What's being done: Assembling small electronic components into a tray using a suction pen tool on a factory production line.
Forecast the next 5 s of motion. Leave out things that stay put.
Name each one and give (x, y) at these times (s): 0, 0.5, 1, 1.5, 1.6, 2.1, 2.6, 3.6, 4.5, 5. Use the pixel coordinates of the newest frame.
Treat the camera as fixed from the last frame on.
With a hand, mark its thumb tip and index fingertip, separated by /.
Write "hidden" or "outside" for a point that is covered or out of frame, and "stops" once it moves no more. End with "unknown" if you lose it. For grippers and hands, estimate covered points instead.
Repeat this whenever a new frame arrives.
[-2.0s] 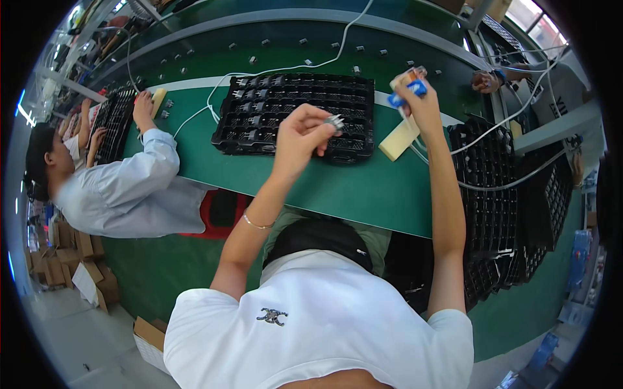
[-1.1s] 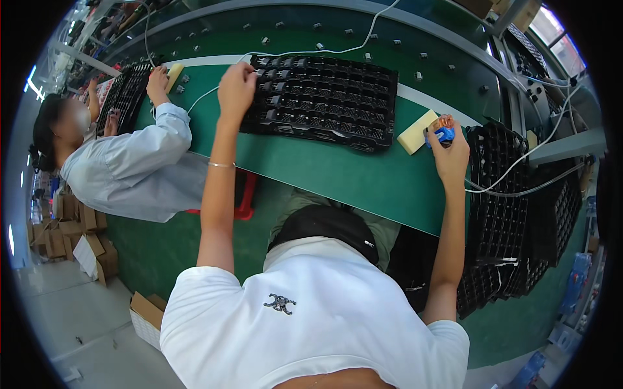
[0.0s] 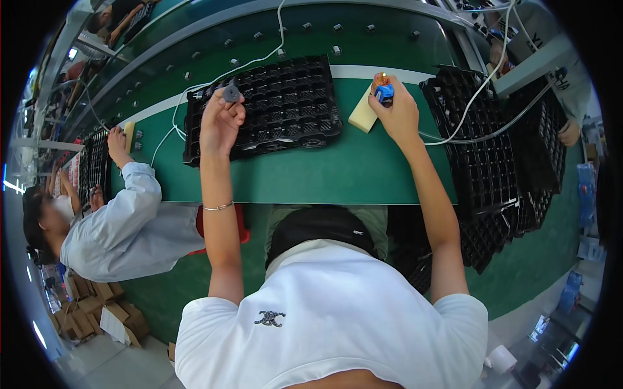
blue and orange corded tool: (384, 89) (376, 40) (349, 91) (356, 107) (353, 109) (350, 110) (391, 95) (385, 85) (412, 41) (384, 89)
small gray pronged component: (231, 93) (273, 114) (315, 112) (333, 120) (332, 119) (330, 119) hidden hidden hidden hidden
small gray pronged component: hidden hidden hidden hidden hidden hidden hidden hidden (226, 85) (293, 124)
left hand: (220, 99)/(229, 91) (258, 107)/(279, 97) (312, 116)/(304, 109) (334, 125)/(322, 121) (333, 123)/(323, 121) (330, 124)/(322, 115) (206, 101)/(197, 109) (196, 96)/(193, 95) (218, 85)/(216, 82) (304, 130)/(286, 111)
right hand: (372, 94)/(384, 79) (368, 46)/(378, 35) (340, 93)/(335, 79) (347, 110)/(340, 101) (348, 108)/(338, 104) (350, 103)/(339, 102) (378, 98)/(390, 85) (373, 91)/(387, 78) (397, 39)/(407, 38) (372, 87)/(378, 79)

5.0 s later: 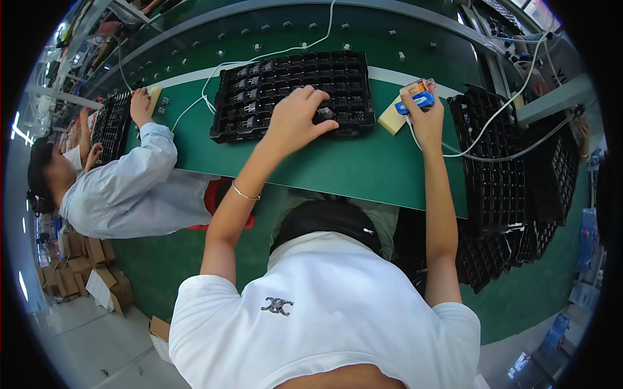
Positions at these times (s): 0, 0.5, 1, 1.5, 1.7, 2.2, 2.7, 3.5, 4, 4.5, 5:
blue and orange corded tool: (416, 97) (406, 101) (408, 105) (385, 118) (392, 122) (402, 124) (401, 124) (414, 102) stops
small gray pronged component: (325, 113) (324, 113) (323, 112) (360, 116) (367, 116) (379, 124) (380, 126) hidden hidden hidden hidden
left hand: (335, 121)/(320, 99) (329, 112)/(318, 111) (318, 105)/(314, 104) (361, 96)/(359, 107) (367, 103)/(371, 112) (373, 123)/(364, 117) (365, 121)/(353, 106) (244, 68)/(230, 73) (250, 63)/(241, 59) (267, 54)/(259, 54) (273, 54)/(259, 48)
right hand: (405, 93)/(411, 87) (395, 99)/(403, 91) (395, 103)/(403, 94) (367, 120)/(377, 101) (373, 120)/(389, 101) (396, 119)/(394, 107) (406, 118)/(393, 109) (403, 104)/(416, 96) stops

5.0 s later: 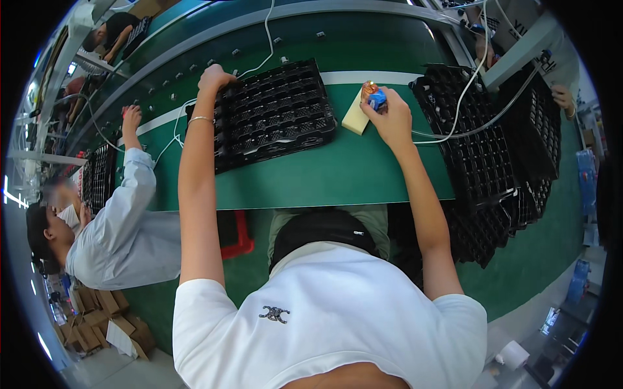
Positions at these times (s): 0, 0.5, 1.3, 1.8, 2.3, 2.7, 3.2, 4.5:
blue and orange corded tool: (374, 96) (375, 93) (354, 50) (344, 107) (374, 100) (373, 99) (371, 56) (354, 114)
small gray pronged component: hidden (233, 92) (295, 116) (323, 120) hidden hidden hidden hidden
small gray pronged component: hidden hidden hidden hidden hidden (209, 115) (253, 120) (334, 126)
left hand: (233, 81)/(219, 78) (225, 90)/(243, 82) (292, 119)/(287, 114) (323, 125)/(310, 119) (211, 123)/(195, 137) (212, 114)/(204, 118) (244, 118)/(254, 109) (295, 135)/(279, 127)
right hand: (363, 102)/(375, 91) (363, 98)/(374, 84) (346, 55)/(352, 50) (334, 111)/(328, 104) (364, 106)/(378, 91) (363, 106)/(377, 94) (356, 64)/(368, 57) (350, 114)/(344, 108)

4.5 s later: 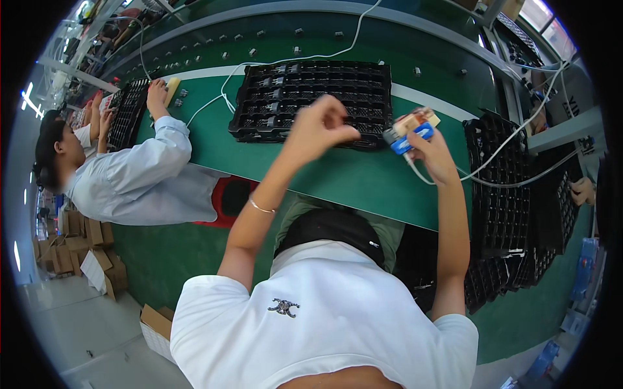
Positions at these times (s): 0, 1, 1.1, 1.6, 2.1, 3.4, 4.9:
blue and orange corded tool: (412, 131) (429, 119) (429, 117) (437, 68) (408, 91) (428, 125) (445, 70)
small gray pronged component: hidden (269, 100) (269, 100) (279, 101) (356, 106) hidden hidden
left hand: (351, 131)/(337, 119) (276, 101)/(263, 102) (275, 101)/(262, 100) (281, 101)/(280, 97) (358, 113)/(348, 103) (276, 115)/(259, 122) (323, 118)/(323, 109)
right hand: (409, 130)/(403, 122) (419, 123)/(432, 115) (419, 120)/(433, 111) (426, 72)/(435, 70) (400, 87)/(400, 79) (417, 127)/(433, 120) (433, 71)/(444, 65)

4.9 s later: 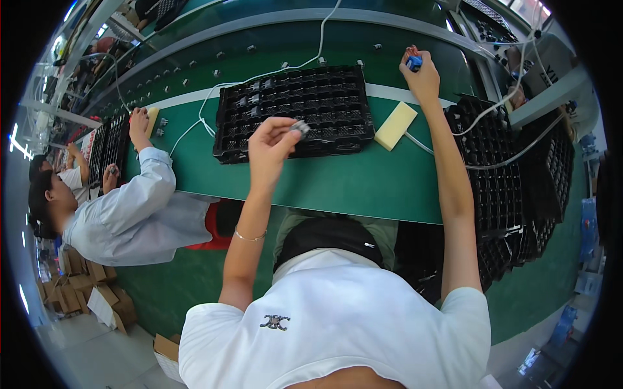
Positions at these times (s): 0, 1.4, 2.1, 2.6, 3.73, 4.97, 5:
blue and orange corded tool: (414, 60) (408, 119) (405, 118) (406, 122) (402, 117) stops
small gray pronged component: hidden (245, 93) (297, 126) stops
left hand: (297, 132)/(296, 122) (254, 93)/(239, 97) (303, 129)/(296, 122) stops
right hand: (401, 64)/(412, 56) (398, 122)/(411, 114) (394, 123)/(409, 116) (395, 125)/(410, 115) (390, 126)/(406, 112) (397, 126)/(407, 120) (398, 126)/(407, 120)

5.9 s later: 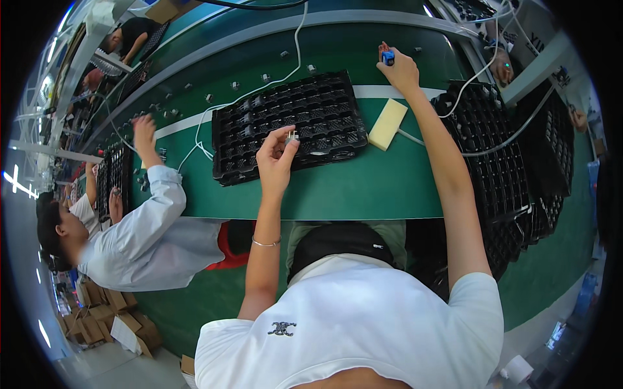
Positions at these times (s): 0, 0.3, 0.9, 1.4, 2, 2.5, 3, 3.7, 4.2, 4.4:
blue and orange corded tool: (386, 55) (387, 58) (368, 123) (407, 105) (398, 111) (397, 110) (389, 60) (365, 105) (371, 126) (384, 124)
small gray pronged component: (292, 137) (309, 128) (346, 135) hidden hidden hidden hidden hidden hidden hidden
small gray pronged component: hidden hidden hidden hidden hidden (251, 122) (277, 140) (336, 128) (354, 140) (364, 137)
left hand: (296, 141)/(292, 131) (313, 134)/(302, 122) (352, 142)/(339, 130) (267, 123)/(251, 126) (252, 122)/(239, 134) (251, 124)/(247, 129) (277, 142)/(269, 138) (334, 136)/(333, 116) (355, 148)/(341, 137) (329, 140)/(315, 130)
right hand: (380, 64)/(389, 54) (375, 64)/(383, 58) (363, 123)/(353, 117) (392, 111)/(395, 103) (389, 118)/(400, 104) (388, 116)/(399, 103) (380, 69)/(390, 62) (358, 103)/(352, 99) (364, 130)/(355, 120) (376, 129)/(371, 118)

